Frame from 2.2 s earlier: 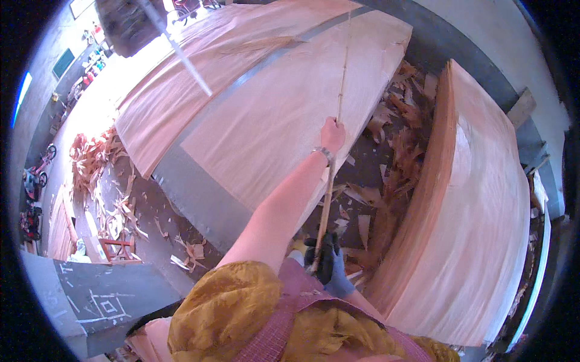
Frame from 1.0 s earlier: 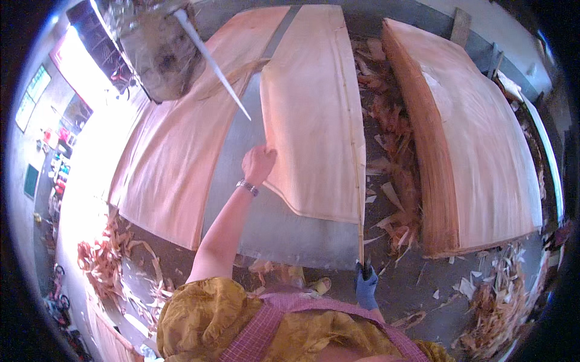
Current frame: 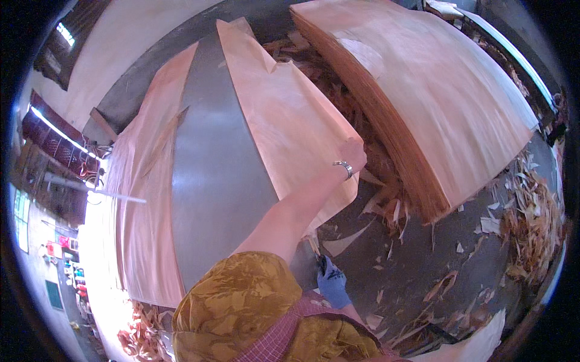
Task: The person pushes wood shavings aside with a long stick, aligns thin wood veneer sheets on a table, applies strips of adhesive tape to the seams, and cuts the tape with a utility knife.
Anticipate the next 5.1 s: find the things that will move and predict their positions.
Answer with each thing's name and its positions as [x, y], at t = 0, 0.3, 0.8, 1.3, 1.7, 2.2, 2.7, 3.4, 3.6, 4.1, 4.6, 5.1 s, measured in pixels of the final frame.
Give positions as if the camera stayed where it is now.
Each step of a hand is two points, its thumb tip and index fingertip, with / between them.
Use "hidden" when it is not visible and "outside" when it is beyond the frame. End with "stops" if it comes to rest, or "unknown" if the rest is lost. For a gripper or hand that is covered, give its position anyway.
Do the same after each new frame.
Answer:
thin wood veneer sheet: [290, 131] [294, 128] [324, 114] [396, 84] [443, 77] [456, 64] [444, 71] [435, 83] [438, 83] [437, 88] [442, 112] [439, 130]
small utility knife: hidden hidden hidden [500, 145] [537, 111] [539, 99] [526, 104] [518, 135] [517, 132] [519, 139] [516, 141] [516, 144]
left hand: [361, 152]/[356, 148] [367, 159]/[364, 155] [395, 145]/[388, 145] [500, 123]/[491, 128] [419, 178]/[426, 176] [431, 147]/[434, 148] [432, 153]/[426, 150] [440, 185]/[437, 181] [441, 176]/[437, 175] [440, 187]/[437, 186] [450, 189]/[445, 191] [435, 204]/[428, 214]
right hand: [318, 269]/[326, 257] [307, 249]/[320, 230] [349, 207]/[348, 205] [494, 151]/[496, 160] [532, 114]/[534, 120] [534, 100]/[533, 103] [525, 107]/[524, 110] [515, 134]/[513, 132] [514, 132]/[513, 132] [518, 137]/[516, 135] [515, 142]/[514, 137] [516, 145]/[515, 140]

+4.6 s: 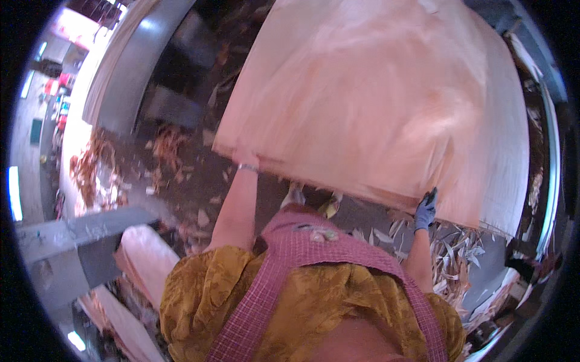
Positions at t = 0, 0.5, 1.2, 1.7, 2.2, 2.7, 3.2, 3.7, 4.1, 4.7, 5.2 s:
long bamboo stick: hidden hidden hidden [454, 138] [475, 151] [507, 166] [397, 58] [295, 29] [259, 17] [113, 61] [90, 75]
thin wood veneer sheet: [362, 81] [352, 98] [341, 114] [371, 83] [390, 64] [394, 65] [376, 40] stops
small utility knife: [432, 195] [428, 197] [423, 207] hidden hidden hidden [407, 186] [345, 146] [290, 112] [138, 101] [101, 106]
left hand: [239, 137]/[243, 138] [238, 145]/[233, 150] [236, 152]/[231, 153] [253, 148]/[238, 146] [334, 164]/[326, 135] [331, 162]/[322, 136] [328, 158]/[322, 136] [268, 154]/[263, 141] [196, 205]/[193, 204] [132, 178]/[135, 177] [95, 129]/[101, 128]
right hand: [427, 193]/[435, 187] [423, 197]/[432, 192] [419, 202]/[427, 198] [419, 217]/[435, 215] [432, 244]/[432, 247] [468, 285]/[468, 287] [397, 187]/[394, 195] [336, 149]/[338, 162] [283, 113]/[283, 125] [136, 105]/[137, 112] [98, 110]/[101, 112]

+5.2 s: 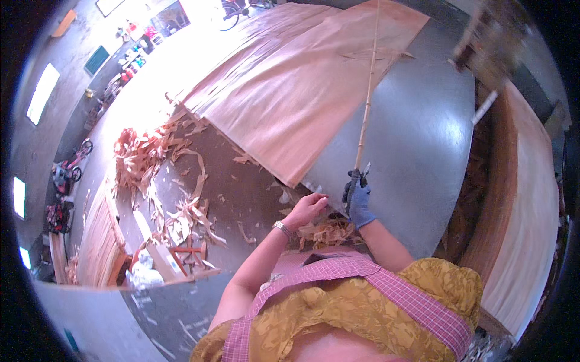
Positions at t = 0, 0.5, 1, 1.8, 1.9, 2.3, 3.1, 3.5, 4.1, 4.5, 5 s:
long bamboo stick: [370, 91] [308, 75] [309, 59] [313, 68] [301, 64] [297, 62] [294, 53] [300, 58] [287, 67] [278, 67] [295, 60]
thin wood veneer sheet: [304, 86] [304, 86] [303, 74] [314, 76] [303, 74] [307, 80] [311, 65] [318, 72] [303, 88] stops
torn veneer scrap strip: [376, 55] [376, 55] [376, 55] [391, 175] [342, 164] [293, 110] [293, 110] [347, 141] [350, 190] [363, 180] [329, 316]
small utility knife: [366, 170] [299, 136] [337, 68] [328, 124] [325, 140] [319, 175] [335, 181] [346, 186] hidden hidden hidden
left hand: [327, 199]/[329, 198] [284, 129]/[286, 141] [260, 116]/[254, 115] [259, 115]/[256, 118] [260, 109]/[256, 114] [263, 107]/[260, 112] [245, 110]/[241, 114] [256, 114]/[255, 119] [246, 116]/[242, 121] [239, 116]/[234, 121] [246, 116]/[241, 122]
right hand: [358, 171]/[352, 176] [292, 136]/[295, 138] [337, 70]/[345, 64] [383, 227]/[395, 229] [339, 213]/[352, 213] [308, 171]/[327, 182] [313, 159]/[334, 170] [336, 176]/[346, 188] [350, 268]/[367, 273] [344, 189]/[349, 190] [372, 316]/[382, 322]

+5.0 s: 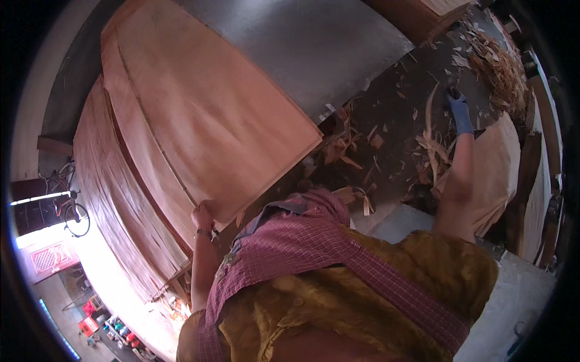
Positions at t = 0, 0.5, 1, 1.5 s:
long bamboo stick: [147, 123] [153, 136] [142, 136] hidden
thin wood veneer sheet: [199, 104] [199, 116] [163, 115] [134, 162]
torn veneer scrap strip: [431, 140] [388, 146] [388, 146] hidden
small utility knife: hidden [281, 143] [236, 143] [137, 225]
left hand: [202, 200]/[207, 207] [203, 197]/[205, 204] [202, 203]/[207, 207] [225, 221]/[212, 212]
right hand: [449, 97]/[453, 91] [290, 144]/[299, 123] [238, 154]/[242, 137] [142, 234]/[137, 219]

